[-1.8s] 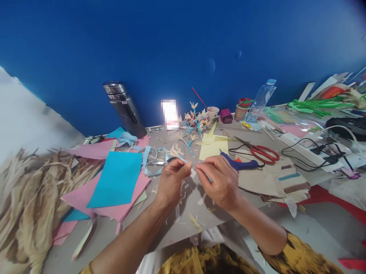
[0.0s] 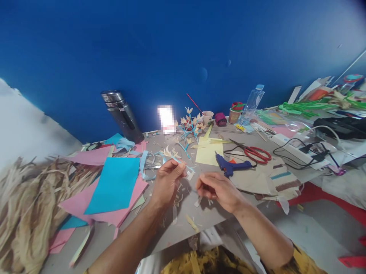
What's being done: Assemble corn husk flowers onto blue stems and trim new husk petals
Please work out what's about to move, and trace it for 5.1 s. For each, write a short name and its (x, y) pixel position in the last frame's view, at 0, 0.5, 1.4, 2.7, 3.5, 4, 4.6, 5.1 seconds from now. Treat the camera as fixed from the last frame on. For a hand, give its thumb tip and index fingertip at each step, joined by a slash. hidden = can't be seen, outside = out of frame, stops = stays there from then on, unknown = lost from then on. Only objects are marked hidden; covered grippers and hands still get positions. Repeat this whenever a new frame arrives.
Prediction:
corn husk flower sprig with blue stems: (185, 148) (185, 148) (185, 148) (167, 151) (164, 154) (164, 157) stops
thin light blue wrapping strip: (189, 170) (190, 172) (182, 165) hidden hidden hidden hidden hidden
left hand: (186, 165)/(182, 169) (190, 168)/(185, 172) (180, 159)/(175, 163) (165, 154)/(162, 155) (163, 155)/(161, 158) (164, 155)/(161, 158) (169, 159)/(165, 161) (167, 157)/(163, 160)
right hand: (200, 174)/(200, 186) (192, 172)/(194, 181) (184, 167)/(183, 169) (168, 163)/(175, 166) (166, 171)/(167, 174) (167, 175)/(168, 180) stops

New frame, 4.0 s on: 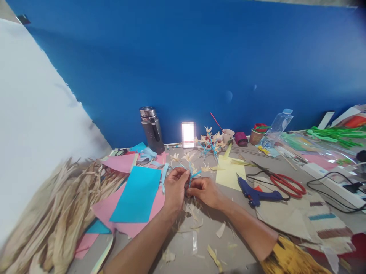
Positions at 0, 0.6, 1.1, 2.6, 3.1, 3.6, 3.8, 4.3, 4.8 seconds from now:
right hand: (189, 193)/(190, 198) (190, 195)/(192, 200) (189, 193)/(191, 198) (189, 181)/(189, 184) (190, 180)/(191, 186) (190, 181)/(192, 187) (189, 182)/(192, 188) (191, 179)/(193, 183) (190, 182)/(193, 183)

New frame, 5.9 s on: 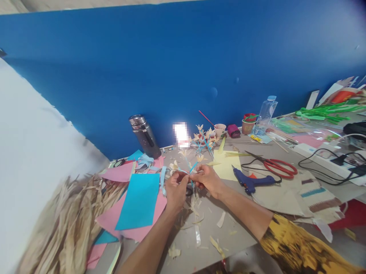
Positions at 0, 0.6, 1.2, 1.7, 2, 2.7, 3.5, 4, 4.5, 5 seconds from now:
left hand: (188, 176)/(189, 177) (189, 176)/(190, 176) (191, 176)/(191, 176) (195, 178)/(191, 174) (192, 180)/(189, 172) (194, 179)/(194, 177) (197, 179)/(189, 171) (195, 177)/(188, 170) (192, 178)/(193, 173) (191, 177)/(195, 179)
right hand: (189, 176)/(196, 171) (190, 177)/(193, 174) (191, 177)/(194, 173) (192, 175)/(195, 173) (191, 176)/(193, 179) (191, 174)/(193, 177) (191, 174)/(196, 178) stops

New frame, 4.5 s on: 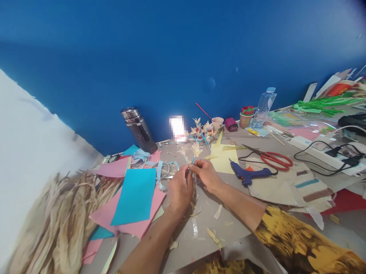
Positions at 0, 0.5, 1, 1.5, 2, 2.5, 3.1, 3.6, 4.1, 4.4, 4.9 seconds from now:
left hand: (189, 172)/(190, 167) (187, 171)/(192, 173) (191, 173)/(194, 175) (193, 172)/(191, 175) (192, 170)/(191, 173) (195, 172)/(192, 175) (196, 172)/(194, 175) (194, 170)/(191, 173) stops
right hand: (188, 166)/(193, 171) (189, 166)/(194, 173) (188, 166)/(195, 171) (190, 167)/(194, 171) (189, 168)/(193, 172) (189, 163)/(196, 171) (189, 167)/(191, 169) (189, 170)/(188, 165) (189, 168)/(189, 171) (189, 166)/(190, 171) (189, 166)/(193, 171)

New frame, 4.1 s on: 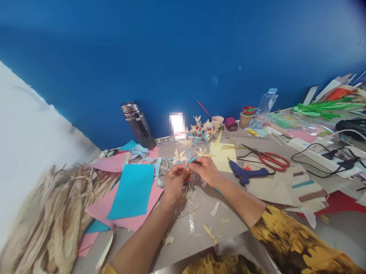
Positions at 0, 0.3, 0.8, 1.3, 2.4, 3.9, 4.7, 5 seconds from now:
corn husk flower sprig with blue stems: (188, 160) (189, 159) (187, 158) (189, 158) (192, 159) (184, 159) stops
left hand: (191, 167)/(187, 169) (191, 165)/(187, 168) (192, 168)/(188, 168) (192, 169)/(187, 172) (192, 167)/(189, 171) (182, 162)/(182, 171) (183, 165)/(183, 169) (180, 164)/(181, 167)
right hand: (187, 164)/(188, 168) (188, 163)/(188, 168) (187, 163)/(192, 168) (186, 164)/(190, 171) (185, 165)/(188, 166) (182, 172)/(186, 172) stops

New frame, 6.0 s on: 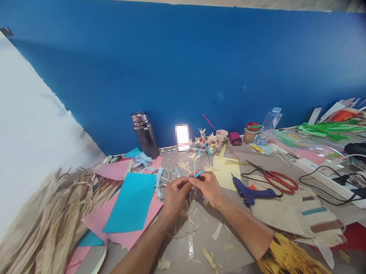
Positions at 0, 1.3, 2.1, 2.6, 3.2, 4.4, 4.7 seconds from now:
right hand: (189, 179)/(190, 179) (188, 180)/(191, 179) (189, 180)/(194, 179) (190, 179)/(194, 181) (191, 176)/(197, 177) (192, 174)/(198, 174) (188, 178)/(193, 179)

